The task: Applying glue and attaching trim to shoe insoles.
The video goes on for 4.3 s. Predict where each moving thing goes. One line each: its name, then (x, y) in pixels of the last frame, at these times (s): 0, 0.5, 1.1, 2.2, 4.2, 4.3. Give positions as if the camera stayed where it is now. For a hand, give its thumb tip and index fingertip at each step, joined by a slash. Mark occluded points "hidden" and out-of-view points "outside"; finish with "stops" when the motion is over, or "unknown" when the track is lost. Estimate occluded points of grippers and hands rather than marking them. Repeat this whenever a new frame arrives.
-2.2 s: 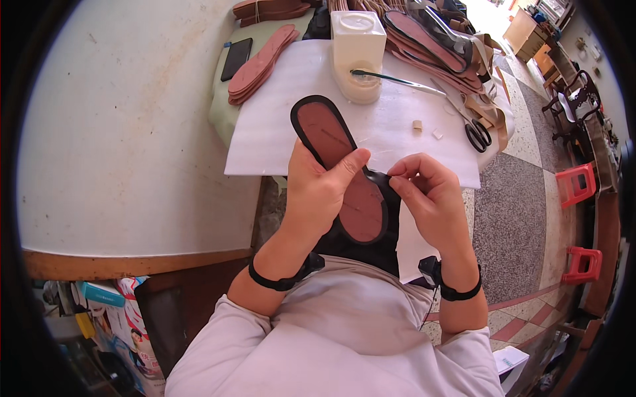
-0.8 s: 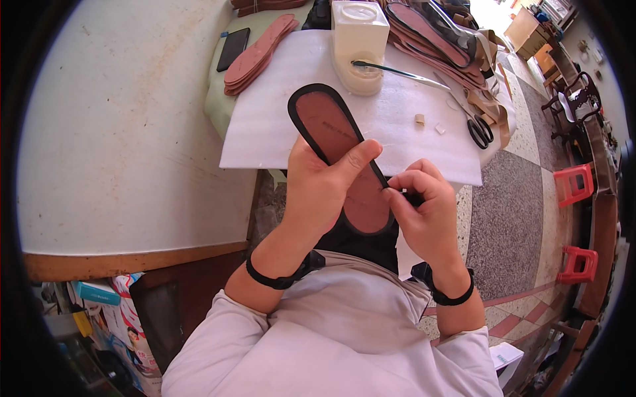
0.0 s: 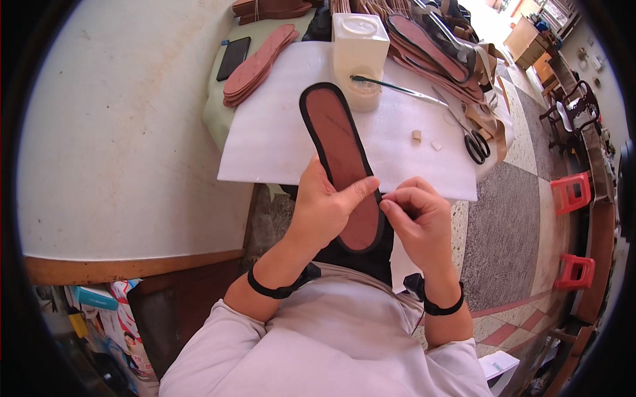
reddish-brown insole with black trim: (345, 167) (366, 174) (371, 187) (386, 227) (380, 225) (380, 227)
left hand: (372, 182)/(358, 155) (385, 202)/(376, 164) (378, 215)/(377, 176) (372, 243)/(390, 194) (350, 235)/(382, 194) (351, 236)/(383, 194)
right hand: (385, 204)/(386, 202) (394, 191)/(392, 186) (381, 201)/(384, 201) (411, 216)/(414, 215) (415, 225)/(415, 225) (413, 226)/(413, 225)

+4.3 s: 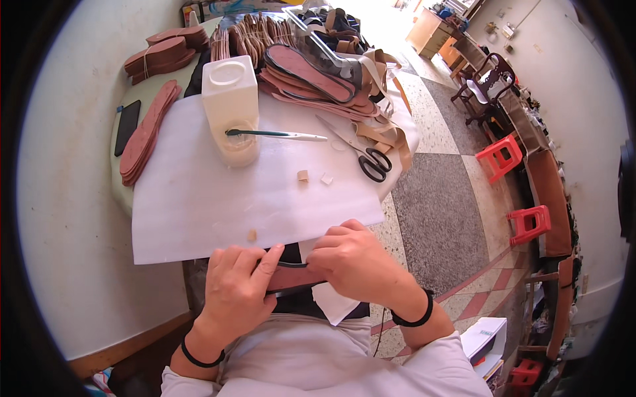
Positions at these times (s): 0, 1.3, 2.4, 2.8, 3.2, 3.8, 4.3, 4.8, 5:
reddish-brown insole with black trim: (286, 278) (284, 250) (254, 230) (248, 231) (241, 241) (218, 240) (204, 247) stops
black trim strip: hidden (321, 279) (308, 281) (306, 279) (305, 278) (302, 274) stops
black-handled scissors: (360, 152) (360, 152) (360, 152) (360, 152) (360, 152) (365, 149) (364, 151) (370, 157) (385, 157)
left hand: (265, 291)/(278, 248) (265, 275)/(254, 224) (265, 241)/(267, 231) (259, 236)/(261, 229) (265, 246)/(263, 233) (242, 253)/(240, 247) (231, 254)/(229, 250) stops
right hand: (320, 267)/(319, 267) (350, 230)/(350, 211) (278, 249)/(285, 248) (277, 261)/(286, 260) (274, 264)/(279, 259) (385, 159)/(384, 146) (378, 169)/(380, 155) (387, 171)/(389, 156) (395, 175)/(399, 165)

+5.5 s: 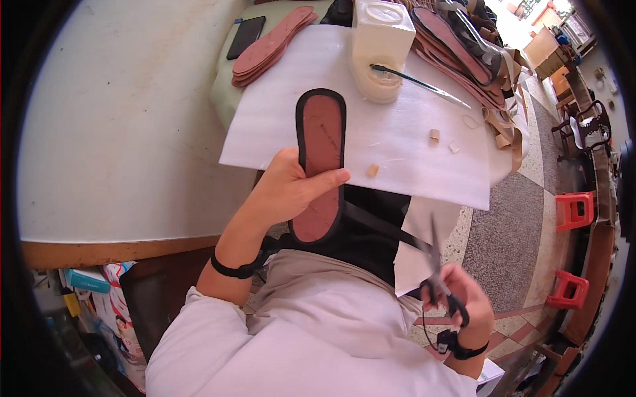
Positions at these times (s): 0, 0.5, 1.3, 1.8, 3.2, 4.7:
reddish-brown insole with black trim: (321, 164) (323, 163) (322, 172) (320, 174) (271, 170) (324, 153)
black trim strip: (388, 227) (393, 229) (396, 234) (396, 234) (414, 243) hidden
black-handled scissors: (438, 278) (381, 279) (369, 257) (370, 262) (385, 286) (484, 134)
left hand: (343, 177)/(339, 175) (345, 169)/(337, 172) (342, 167)/(339, 169) (341, 169)/(336, 171) (289, 157)/(292, 153) (346, 150)/(349, 149)
right hand: (451, 322)/(441, 279) (392, 317)/(388, 289) (391, 289)/(373, 275) (387, 284)/(375, 276) (397, 303)/(405, 287) (371, 205)/(373, 195)

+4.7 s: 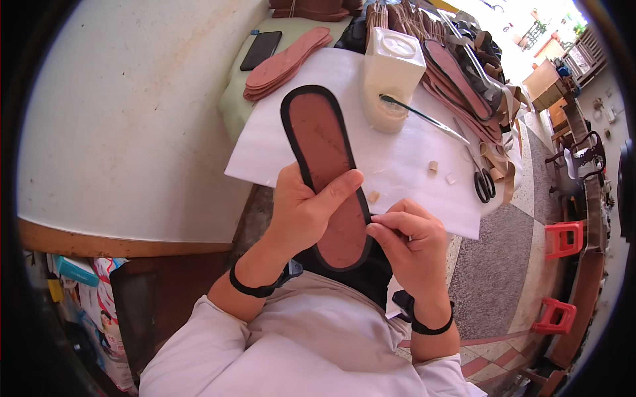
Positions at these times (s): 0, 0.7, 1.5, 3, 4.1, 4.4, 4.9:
reddish-brown insole with black trim: (331, 177) (355, 170) (383, 200) (349, 176) (369, 231) (375, 247) (424, 198)
left hand: (352, 176)/(355, 175) (383, 208)/(377, 197) (389, 239)/(367, 172) (378, 212)/(356, 167) (272, 210)/(249, 111) (345, 260)/(359, 220) (406, 265)/(407, 226)
right hand: (370, 229)/(373, 219) (378, 216)/(381, 219) (390, 224)/(394, 228) (370, 240)/(373, 236) (444, 259)/(448, 257) (459, 246)/(464, 241) (409, 233)/(396, 198)

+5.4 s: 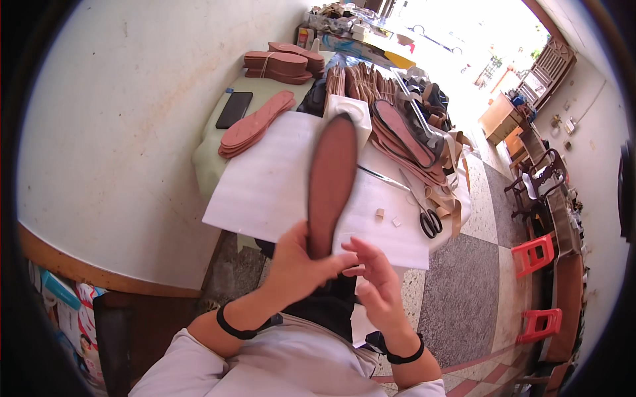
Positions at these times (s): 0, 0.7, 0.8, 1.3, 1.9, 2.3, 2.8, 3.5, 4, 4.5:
reddish-brown insole with black trim: (328, 198) (293, 216) (295, 226) (285, 209) (419, 126) (400, 129) stops
plain reddish-brown insole: (255, 120) (255, 120) (255, 120) (255, 120) (255, 120) (256, 120) (258, 119) (256, 119) (253, 117) (306, 192)
left hand: (350, 258)/(333, 242) (314, 232)/(330, 239) (319, 235)/(329, 251) (310, 222)/(323, 231) (223, 170)/(211, 152) (239, 151)/(221, 133) (239, 150)/(226, 132) (236, 151)/(223, 132) (225, 139)/(218, 128) (241, 222)/(240, 203)
right hand: (350, 284)/(356, 239) (328, 274)/(327, 280) (331, 270)/(332, 279) (332, 269)/(332, 273) (452, 155)/(450, 166) (433, 154)/(434, 157) (459, 209)/(460, 202) (414, 267)/(414, 264) (389, 273)/(389, 270) (384, 284)/(392, 250)

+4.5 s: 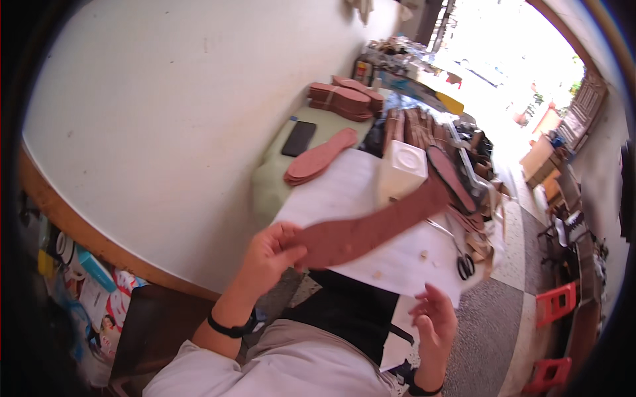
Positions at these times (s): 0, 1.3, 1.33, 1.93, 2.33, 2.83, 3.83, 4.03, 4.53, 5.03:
plain reddish-brown insole: (368, 230) (399, 305) (400, 304) (378, 282) (388, 271) (385, 267) (371, 241) (365, 244) stops
teal and white glue toothbrush: (439, 227) (439, 227) (439, 227) (439, 227) (439, 227) (439, 227) (417, 214) (420, 211) (424, 207) (429, 218)
left hand: (304, 248)/(306, 231) (348, 276)/(359, 284) (350, 279)/(360, 283) (353, 252)/(357, 244) (355, 276)/(366, 236) (341, 256)/(352, 246) (323, 253)/(339, 242) (317, 255)/(335, 244) (324, 257)/(341, 244) (332, 248)/(342, 231)
right hand: (420, 315)/(430, 288) (463, 314)/(461, 313) (466, 312)/(463, 312) (403, 314)/(419, 285) (409, 307)/(421, 277) (423, 292)/(433, 266) (432, 233)/(434, 214) (434, 225)/(433, 213) (447, 216)/(444, 212) (450, 225)/(447, 225)

